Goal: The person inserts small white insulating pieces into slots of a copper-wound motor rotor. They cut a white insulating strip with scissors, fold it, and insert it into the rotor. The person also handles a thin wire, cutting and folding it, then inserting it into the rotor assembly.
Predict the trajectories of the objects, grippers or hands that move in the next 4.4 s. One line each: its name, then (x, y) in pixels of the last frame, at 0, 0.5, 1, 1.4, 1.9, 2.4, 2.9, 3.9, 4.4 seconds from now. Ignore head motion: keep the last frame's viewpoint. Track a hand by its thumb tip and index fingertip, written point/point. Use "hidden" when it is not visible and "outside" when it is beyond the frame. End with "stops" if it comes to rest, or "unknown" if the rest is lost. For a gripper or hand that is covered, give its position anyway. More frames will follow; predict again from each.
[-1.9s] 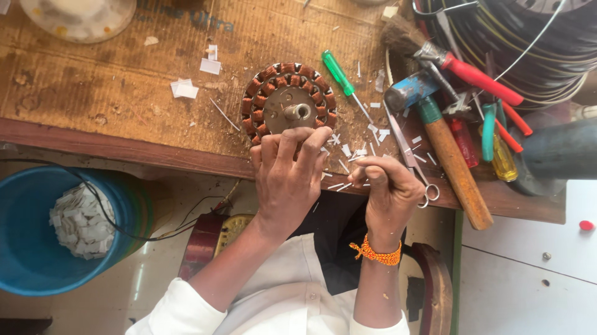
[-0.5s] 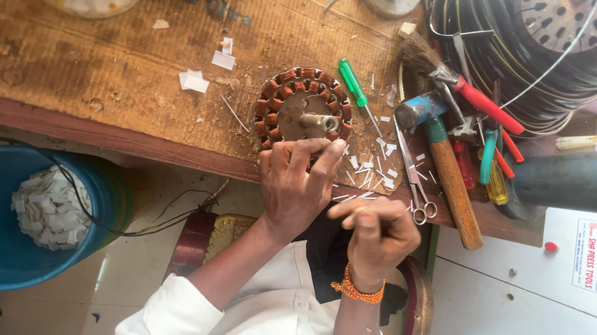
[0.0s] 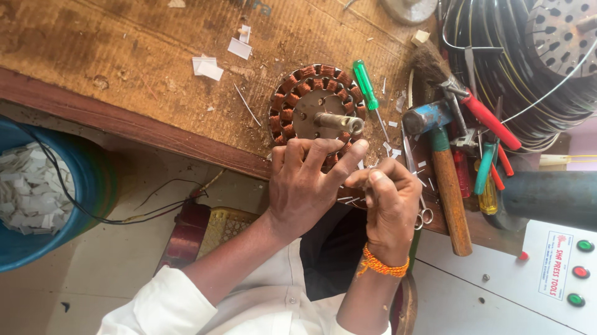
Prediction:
copper-wound motor rotor: (317, 114) (319, 109) (320, 109) (320, 109) (320, 112) (319, 116) (317, 116) (324, 123) (326, 122)
small folded white insulating strip: (362, 166) (361, 161) (361, 163) (357, 163) (355, 150) (354, 154) hidden hidden hidden
left hand: (347, 164)/(361, 143) (343, 166)/(362, 139) (344, 167)/(363, 138) (343, 167)/(359, 142) (335, 170)/(349, 149) (333, 169)/(346, 153) (328, 170)/(345, 155) (339, 177)/(348, 168) (334, 174)/(345, 169)
right hand: (375, 173)/(373, 186) (366, 161)/(369, 177) (369, 160)/(373, 177) (362, 159)/(368, 173) (358, 155)/(361, 171) (353, 162)/(355, 176) (384, 184)/(384, 174) (359, 192)/(367, 146) (357, 189)/(366, 167)

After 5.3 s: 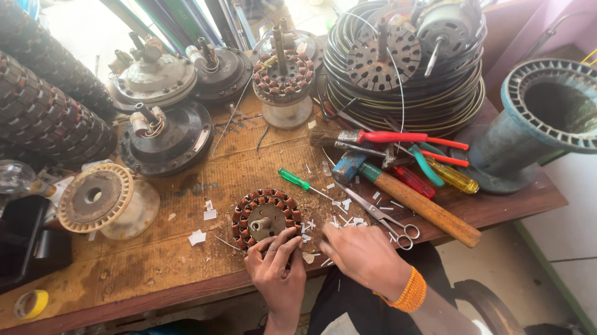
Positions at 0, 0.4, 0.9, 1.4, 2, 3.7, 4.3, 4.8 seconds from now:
copper-wound motor rotor: (266, 221) (270, 222) (276, 223) (282, 219) (276, 221) (283, 216) stops
left hand: (300, 243)/(298, 238) (303, 245)/(302, 238) (310, 246)/(312, 238) (314, 241)/(315, 235) (310, 240)/(308, 236) (318, 238)/(316, 229) stops
right hand: (320, 249)/(323, 234) (317, 240)/(309, 211) (325, 245)/(315, 212) (340, 246)/(330, 205) (332, 248)/(336, 232) unknown

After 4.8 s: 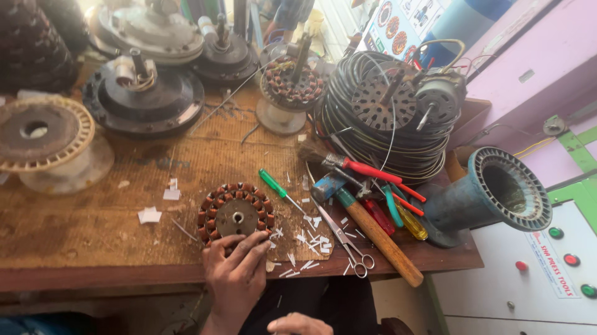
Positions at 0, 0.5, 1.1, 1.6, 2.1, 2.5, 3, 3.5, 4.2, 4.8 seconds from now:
copper-wound motor rotor: (237, 218) (232, 217) (230, 209) (229, 210) stops
left hand: (263, 250)/(267, 240) (265, 245)/(264, 237) (260, 240)/(259, 234) (258, 244)/(259, 236) (258, 243)/(258, 237) (258, 242)/(258, 236) (257, 242)/(257, 235) (254, 242)/(253, 238) stops
right hand: (281, 320)/(274, 319) (316, 308)/(309, 302) (287, 261)/(283, 244) (283, 284)/(278, 263) (277, 283)/(272, 262) (285, 265)/(288, 246) (272, 210)/(271, 203) (269, 243)/(266, 230) (281, 259)/(286, 253) (243, 214)/(240, 203)

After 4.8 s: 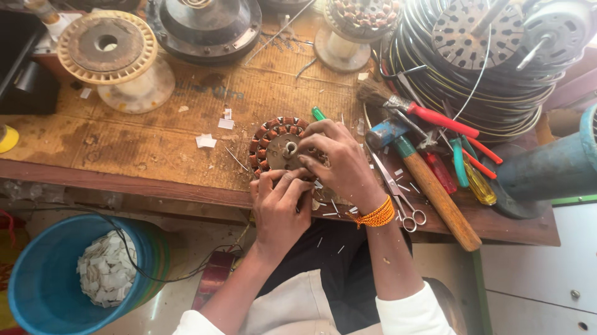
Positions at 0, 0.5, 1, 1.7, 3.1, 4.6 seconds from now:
copper-wound motor rotor: (285, 153) (288, 152) (307, 152) (307, 152) (307, 152) (278, 144)
left hand: (308, 189)/(309, 185) (309, 194)/(309, 190) (275, 177)/(271, 170) (309, 195)/(309, 189) (325, 190)/(323, 173) (310, 172)/(307, 142)
right hand: (303, 158)/(302, 146) (352, 164)/(347, 162) (374, 177)/(368, 175) (348, 182)/(347, 182) (379, 179)/(378, 184) (330, 171)/(335, 172)

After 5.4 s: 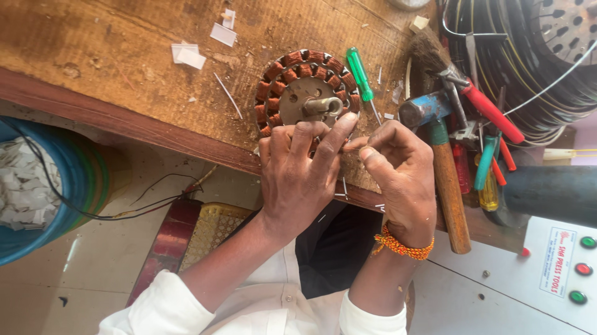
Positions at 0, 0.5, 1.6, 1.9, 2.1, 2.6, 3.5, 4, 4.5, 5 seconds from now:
left hand: (334, 151)/(350, 114) (337, 153)/(341, 127) (335, 158)/(335, 149) (333, 156)/(333, 152) (335, 157)/(337, 154) (341, 161)/(343, 157) (328, 161)/(334, 156) (318, 159)/(323, 154) stops
right hand: (363, 154)/(371, 155) (362, 154)/(369, 154) (358, 159)/(358, 156) (355, 196)/(361, 152) (356, 206)/(365, 180) (356, 191)/(369, 169) (344, 200)/(354, 179) (336, 206)/(347, 186) (335, 213)/(333, 190) (344, 229)/(334, 203)

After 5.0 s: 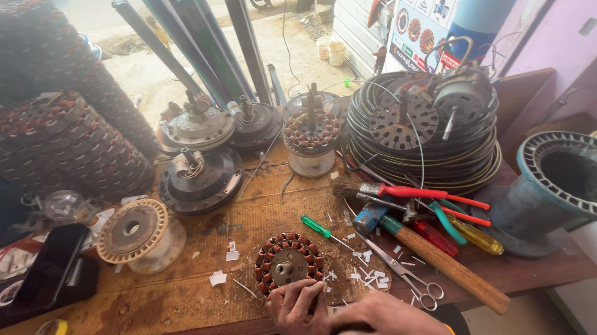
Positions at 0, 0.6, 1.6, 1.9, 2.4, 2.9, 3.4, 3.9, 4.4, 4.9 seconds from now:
left hand: (324, 288)/(320, 284) (324, 287)/(321, 282) (320, 285)/(320, 281) (316, 285)/(317, 279) (240, 318)/(234, 316) (196, 292)/(195, 289) (209, 292)/(209, 289) (213, 286)/(212, 284) (212, 274)/(210, 262) (233, 279)/(229, 274)
right hand: (344, 332)/(335, 316) (342, 287)/(334, 263) (334, 285)/(336, 277) (412, 276)/(414, 272) (496, 307)/(499, 309) (490, 310)/(492, 316) (494, 320)/(497, 333) (499, 316)/(501, 318) (473, 310)/(475, 309) (465, 306)/(467, 303)

